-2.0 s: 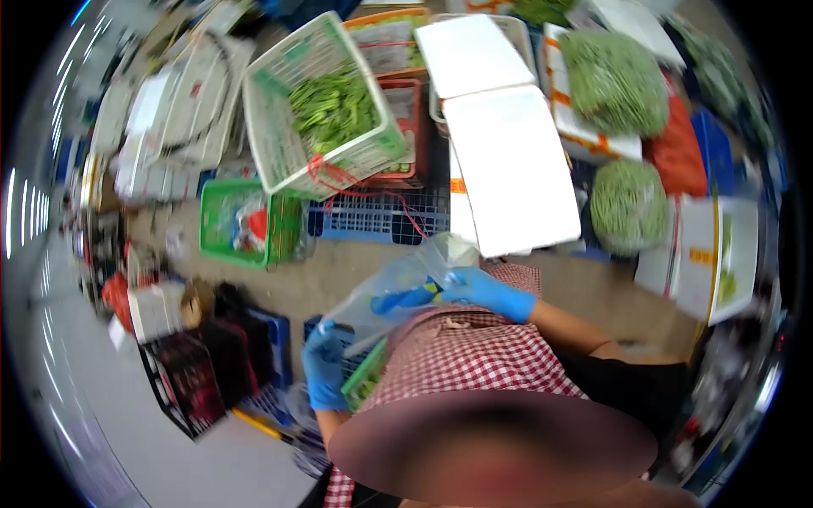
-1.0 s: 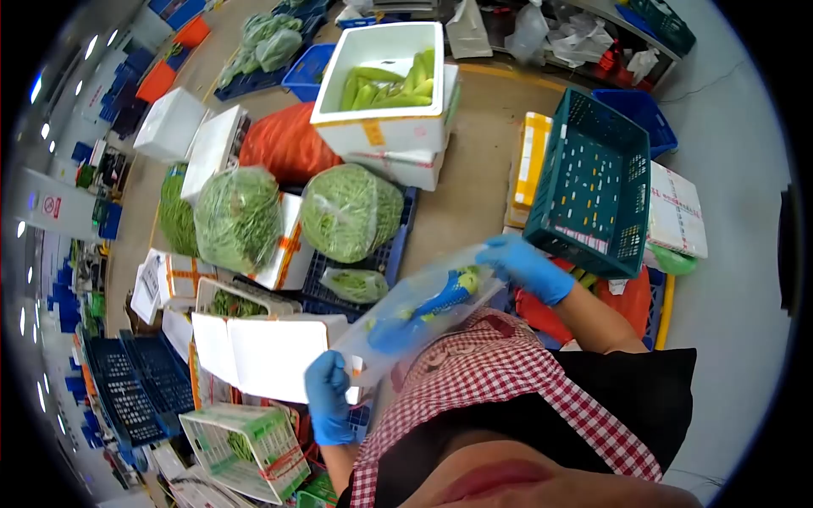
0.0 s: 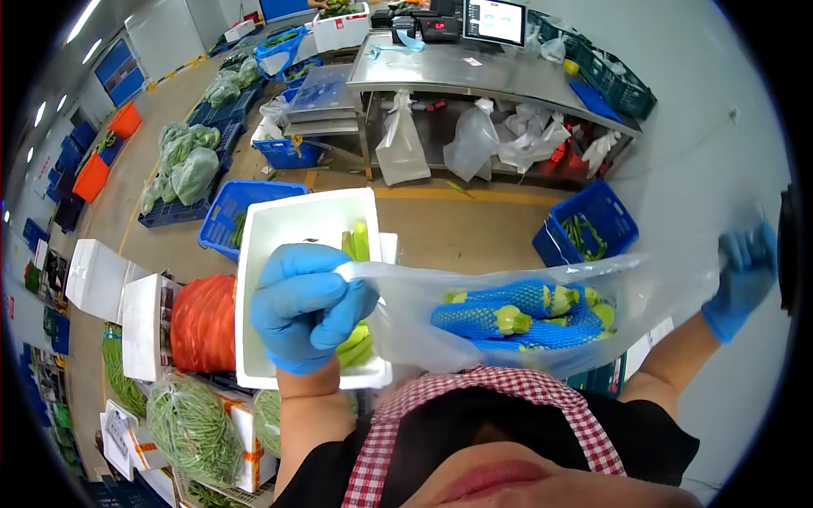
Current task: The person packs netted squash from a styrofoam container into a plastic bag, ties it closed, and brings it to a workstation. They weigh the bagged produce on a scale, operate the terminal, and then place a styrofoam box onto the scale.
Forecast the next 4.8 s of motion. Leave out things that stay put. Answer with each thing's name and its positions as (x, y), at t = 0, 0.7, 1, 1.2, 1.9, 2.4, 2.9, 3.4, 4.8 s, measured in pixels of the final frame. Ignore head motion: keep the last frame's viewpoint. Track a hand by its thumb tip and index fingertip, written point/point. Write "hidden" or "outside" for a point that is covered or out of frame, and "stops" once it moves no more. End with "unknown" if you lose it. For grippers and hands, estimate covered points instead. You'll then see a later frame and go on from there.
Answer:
clear plastic bag of blue-netted squash: (521, 317) (442, 87) (371, 53) (339, 47) (311, 42) (325, 48) (330, 60) (332, 70) (328, 75)
left hand: (322, 310)/(317, 318) (328, 16)/(336, 27) (266, 30)/(274, 36) (253, 25)/(261, 33) (272, 15)/(276, 15) (289, 31)/(292, 31) (301, 47)/(304, 48) (305, 63)/(306, 64) (301, 59)/(303, 58)
right hand: (763, 232)/(756, 206) outside outside outside outside (339, 12)/(341, 14) (341, 26)/(343, 28) (347, 40)/(351, 42) (345, 48)/(345, 51)

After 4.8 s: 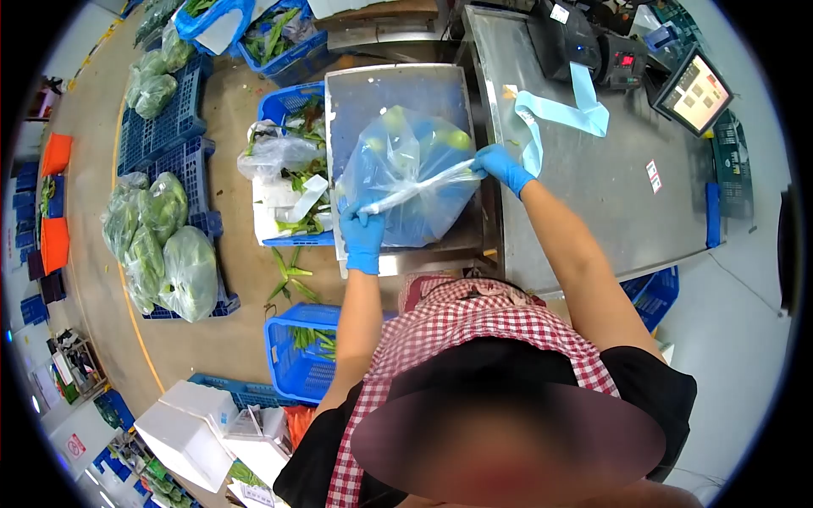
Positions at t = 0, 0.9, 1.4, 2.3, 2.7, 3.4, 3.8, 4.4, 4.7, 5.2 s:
backing sheet with red-bordered barcode label: (653, 177) (653, 177) (653, 177) (641, 173) (633, 185) (516, 247) (393, 266) (376, 321) (390, 334) (359, 343)
red-bordered barcode sticker: (652, 169) (652, 169) (652, 169) (643, 166) (642, 174) (509, 237) (391, 244) (353, 176) (353, 176) (359, 165)
left hand: (364, 206)/(368, 200) (431, 184)/(430, 156) (393, 229)/(397, 238) (434, 308)/(436, 302) (628, 203)/(619, 190) (505, 244)/(503, 234) (394, 274)/(399, 265) (376, 330)/(380, 323) (388, 341)/(391, 333) (370, 352)/(364, 344)
right hand: (473, 164)/(472, 167) (430, 182)/(420, 181) (479, 167)/(480, 167) (641, 172)/(648, 166) (635, 180)/(623, 174) (515, 242)/(505, 225) (392, 238)/(393, 237) (374, 220)/(357, 206) (426, 213)/(436, 178) (439, 192)/(448, 178)

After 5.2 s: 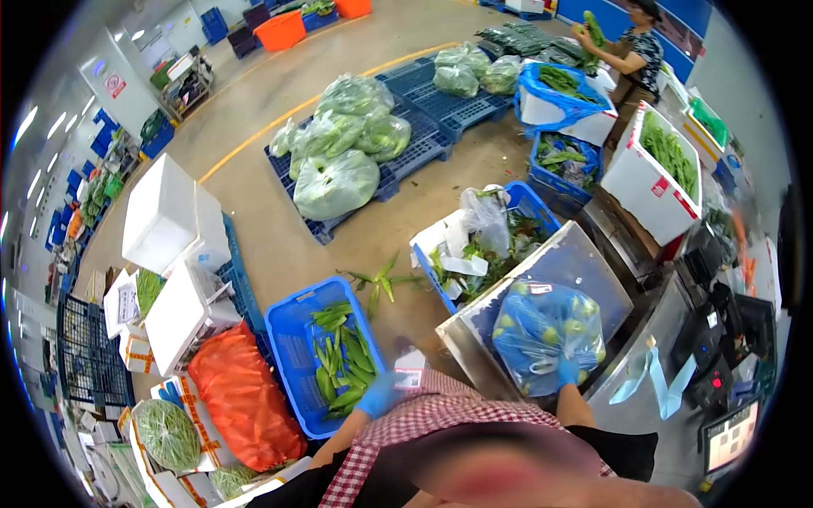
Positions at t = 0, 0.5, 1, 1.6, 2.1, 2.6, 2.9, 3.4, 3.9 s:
clear plastic bag of blue-netted squash: (547, 335) (536, 316) (462, 242) (385, 152) (292, 139) (286, 120) (295, 126) stops
backing sheet with red-bordered barcode label: (409, 371) (282, 284) (256, 274) (253, 202) (228, 220) (199, 187) (210, 196) (247, 107) (340, 103)
red-bordered barcode sticker: (540, 288) hidden hidden (351, 146) (300, 122) (268, 109) hidden hidden hidden
left hand: (405, 385)/(407, 376) (294, 305)/(299, 304) (267, 298)/(272, 298) (262, 234)/(265, 235) (235, 243)/(238, 244) (202, 207)/(205, 209) (214, 216)/(217, 218) (255, 134)/(260, 136) (361, 137)/(368, 144)
right hand: (562, 356)/(572, 356) (547, 303)/(554, 302) (467, 214)/(471, 214) (375, 128)/(378, 125) (274, 95)/(276, 95) (270, 104)/(274, 102) (261, 137)/(264, 136) (330, 191)/(333, 194) (322, 322)/(322, 322)

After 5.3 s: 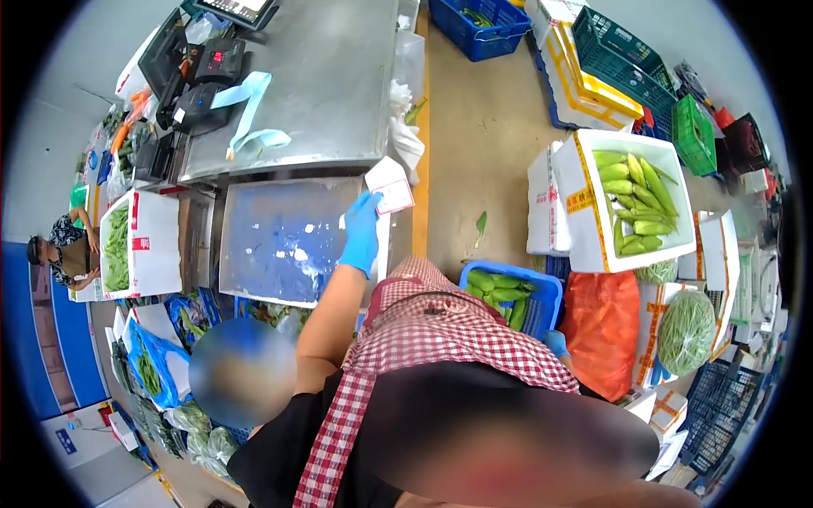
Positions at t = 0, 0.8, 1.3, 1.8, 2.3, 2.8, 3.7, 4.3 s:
backing sheet with red-bordered barcode label: (389, 188) (308, 328) (267, 413) stops
empty white styrofoam box with taped-on lid: (718, 260) (718, 260) (718, 260) (718, 260) (718, 260) (718, 260) (718, 260) (702, 90)
left hand: (380, 196)/(380, 188) (282, 59)/(284, 63) (360, 46)/(364, 50) (472, 3)/(471, 10) outside outside outside/(623, 1) (632, 5)/(631, 7)
right hand: (543, 333)/(540, 333) (520, 171)/(519, 178) (561, 127)/(562, 137) (603, 53)/(602, 58) (602, 37)/(600, 41) (651, 44)/(649, 48) (684, 59)/(686, 75) (693, 87)/(692, 93)

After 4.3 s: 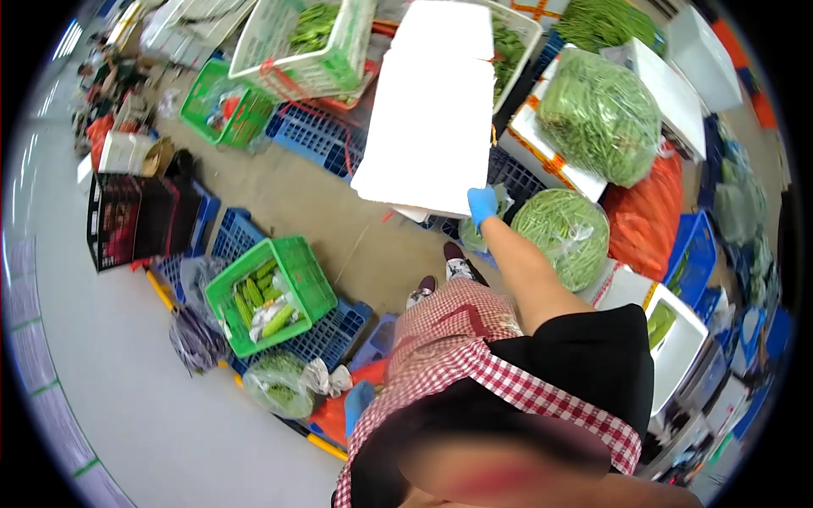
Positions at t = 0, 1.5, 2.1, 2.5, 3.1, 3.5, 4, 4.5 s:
empty white styrofoam box with taped-on lid: (426, 133) (700, 281) (713, 294) (709, 288) (710, 302) (713, 305) (732, 263) (722, 289)
left hand: (362, 381)/(368, 381) (693, 362)/(696, 348) (711, 355)/(710, 346) (714, 365)/(712, 359) (721, 385)/(719, 379) (723, 385)/(720, 380) (742, 339)/(741, 331) (741, 306)/(740, 300)
right hand: (471, 192)/(474, 187) (616, 457)/(614, 455) (650, 448)/(646, 447) (675, 451)/(675, 449) (694, 433)/(690, 430) (695, 432)/(692, 429) (692, 434)/(692, 432) (677, 445)/(673, 443)

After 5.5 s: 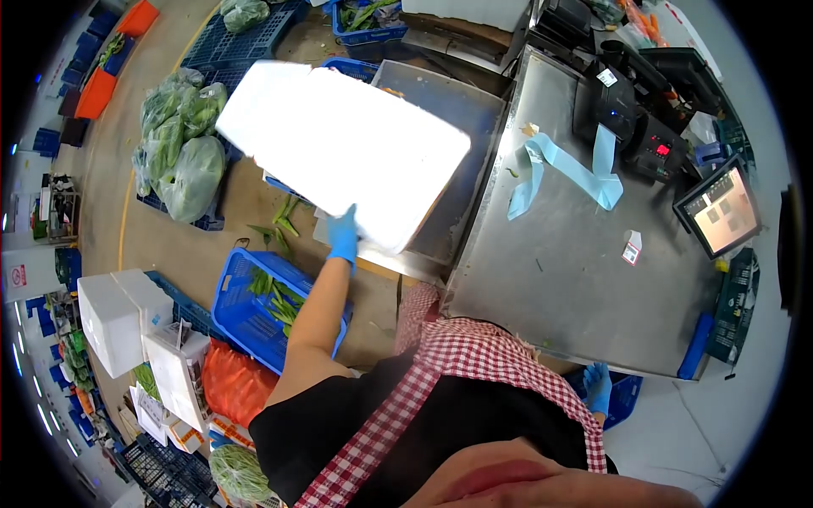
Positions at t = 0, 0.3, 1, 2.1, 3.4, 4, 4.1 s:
empty white styrofoam box with taped-on lid: (371, 163) (369, 123) (389, 130) hidden (368, 140) (389, 148) (388, 151)
left hand: (354, 203)/(343, 204) (357, 178)/(341, 157) (401, 189)/(396, 187) unknown
right hand: (605, 364)/(596, 364) (590, 369)/(583, 371) (585, 354)/(581, 356) (564, 361)/(561, 364) (561, 355)/(558, 357) stops

